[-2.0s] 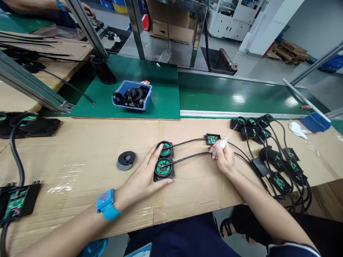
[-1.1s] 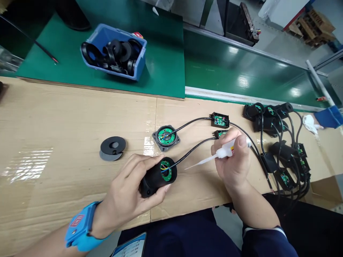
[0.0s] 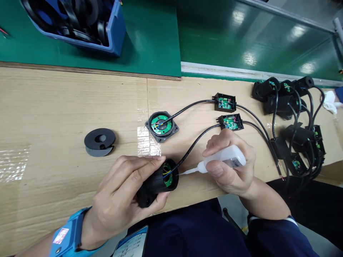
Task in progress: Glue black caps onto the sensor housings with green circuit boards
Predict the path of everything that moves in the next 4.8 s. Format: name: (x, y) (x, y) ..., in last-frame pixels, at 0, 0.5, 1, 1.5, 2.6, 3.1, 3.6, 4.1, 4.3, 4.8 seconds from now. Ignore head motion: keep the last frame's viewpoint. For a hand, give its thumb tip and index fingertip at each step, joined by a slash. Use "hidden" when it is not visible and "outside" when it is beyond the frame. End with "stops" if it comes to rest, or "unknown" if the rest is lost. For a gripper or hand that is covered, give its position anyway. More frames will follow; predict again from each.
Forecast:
white glue bottle: (222, 159) (223, 159) (223, 165) (222, 170) (222, 172) (237, 159) (226, 154) (212, 163) (211, 162) (231, 150)
black sensor housing with cable: (158, 181) (158, 182) (158, 182) (158, 182) (158, 183) (159, 180) (169, 179) (171, 180) (171, 181) (167, 183)
left hand: (162, 181)/(170, 154) (164, 183)/(172, 154) (167, 185)/(169, 158) (165, 183)/(168, 158) (165, 184)/(168, 159) (166, 185)/(169, 157) (173, 193)/(175, 161) (176, 192)/(179, 162) (175, 193)/(178, 162) (172, 193)/(175, 164)
right hand: (203, 169)/(208, 166) (199, 170)/(208, 167) (192, 179)/(207, 171) (187, 191)/(206, 175) (186, 192)/(203, 171) (217, 170)/(218, 163) (202, 164)/(212, 160) (180, 181)/(200, 169) (181, 178)/(199, 168) (219, 148)/(215, 153)

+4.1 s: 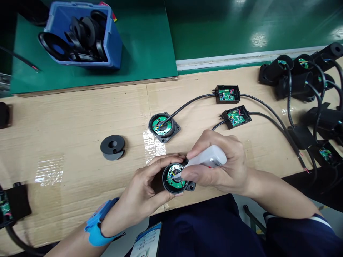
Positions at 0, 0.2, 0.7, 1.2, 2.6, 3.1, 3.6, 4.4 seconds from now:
white glue bottle: (206, 159) (205, 158) (223, 144) (219, 151) (203, 173) (231, 116) (218, 80) (197, 102)
black sensor housing with cable: (177, 178) (177, 178) (173, 180) (166, 179) (164, 181) (165, 175) (164, 178) (164, 178)
black sensor housing with cable: (163, 126) (163, 126) (163, 126) (163, 126) (163, 126) (163, 126) (143, 136) (145, 138)
left hand: (182, 189)/(182, 160) (181, 190)/(181, 160) (178, 190)/(177, 163) (166, 181)/(166, 156) (167, 183)/(169, 155) (159, 166)/(148, 143) (163, 140)/(156, 121) (163, 148)/(160, 118)
right hand: (174, 179)/(195, 167) (174, 176)/(194, 165) (207, 143)/(209, 149) (206, 146)/(206, 153) (175, 184)/(187, 173) (225, 92)/(220, 120) (194, 53)/(209, 91) (164, 105)/(191, 116)

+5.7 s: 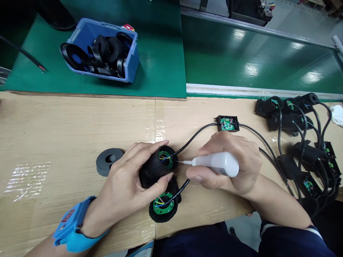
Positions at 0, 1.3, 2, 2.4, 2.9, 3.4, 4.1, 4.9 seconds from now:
white glue bottle: (216, 163) (205, 140) (217, 103) (179, 73) (173, 76) stops
black sensor housing with cable: (159, 166) (173, 163) (171, 159) stops
black slotted round cap: (110, 159) (110, 159) (110, 159) (109, 161) (113, 229) (147, 215) (160, 224) (166, 210)
left hand: (166, 169)/(170, 142) (177, 176)/(172, 149) (120, 164)/(121, 144) (105, 167)/(114, 166) outside/(104, 234) (169, 212)/(142, 223) (160, 244)/(162, 221) (171, 227)/(179, 196)
right hand: (175, 176)/(202, 166) (180, 143)/(196, 149) (223, 95)/(211, 98) (168, 71)/(179, 71) (180, 97)/(191, 78) (187, 189)/(187, 176) (185, 194)/(196, 194) (192, 214)/(196, 205)

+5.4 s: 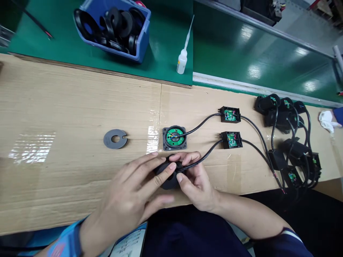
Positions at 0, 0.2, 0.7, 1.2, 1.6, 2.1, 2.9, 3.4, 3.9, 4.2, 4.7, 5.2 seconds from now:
black sensor housing with cable: (169, 173) (169, 176) (167, 177) (169, 175) (168, 172) (163, 168) (171, 165) (170, 162) (168, 171) (167, 173) (170, 174) (170, 172)
black slotted round cap: (169, 176) (169, 178) (167, 181) (169, 178) (168, 174) (165, 172) (170, 167) (170, 166) (167, 176) (167, 178) (170, 178) (170, 175)
black slotted round cap: (115, 139) (115, 139) (115, 139) (115, 139) (115, 139) (115, 139) (170, 137) (170, 136) (169, 137) (169, 137) (170, 139) (171, 139)
left hand: (170, 189)/(177, 168) (162, 174)/(176, 164) (172, 166)/(175, 157) (173, 150)/(174, 126) (171, 148)/(173, 137) (117, 149)/(111, 116) (175, 144)/(176, 125) (176, 144)/(179, 126) (157, 149)/(174, 138) (165, 147)/(179, 137) (168, 150)/(182, 143) (174, 164)/(181, 142)
right hand: (178, 177)/(183, 168) (178, 177)/(184, 167) (173, 183)/(181, 167) (171, 184)/(181, 155) (171, 188)/(187, 137) (174, 183)/(186, 138) (173, 187)/(183, 138) (207, 178)/(206, 173) (162, 172)/(172, 148) (163, 181)/(174, 152) (181, 211)/(181, 189) (170, 200)/(174, 187)

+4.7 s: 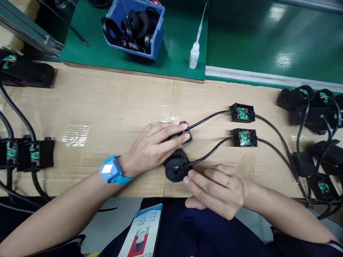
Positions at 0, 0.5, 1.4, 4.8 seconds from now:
black sensor housing with cable: (176, 166) (177, 164) (178, 163) (184, 165)
black sensor housing with cable: (181, 133) (181, 134) (180, 134) (182, 140)
left hand: (176, 144)/(189, 138) (181, 157)/(189, 137) (178, 154)/(188, 138) (189, 163)/(193, 137)
right hand: (185, 200)/(186, 181) (175, 189)/(180, 179) (190, 171)/(198, 175) unknown

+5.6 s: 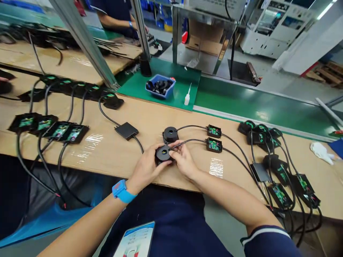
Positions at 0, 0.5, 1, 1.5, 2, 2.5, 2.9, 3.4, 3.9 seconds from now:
black sensor housing with cable: (163, 154) (175, 170) (179, 170) (175, 167) (175, 155) (175, 155) (175, 154) (171, 150) (216, 129)
black sensor housing with cable: (171, 135) (171, 135) (171, 135) (171, 135) (172, 135) (179, 135) (173, 141) (175, 139) (227, 128)
black slotted round cap: (163, 153) (176, 165) (183, 162) (178, 159) (174, 153) (174, 153) (170, 161) (167, 155) (216, 129)
black slotted round cap: (170, 132) (170, 132) (170, 132) (170, 132) (171, 132) (180, 130) (173, 138) (175, 136) (229, 125)
left hand: (169, 161)/(163, 145) (171, 169)/(177, 149) (174, 166)/(181, 150) (180, 170)/(186, 160) (174, 141)/(169, 127) (177, 133)/(176, 133) (171, 161)/(174, 140) (169, 164)/(167, 130) (211, 137)/(222, 116)
right hand: (168, 152)/(172, 147) (179, 186)/(179, 166) (186, 185)/(187, 165) (181, 175)/(178, 149) (194, 146)/(193, 149) (202, 136)/(201, 134) (213, 159)/(213, 133) (219, 162)/(222, 150) (242, 175)/(256, 174)

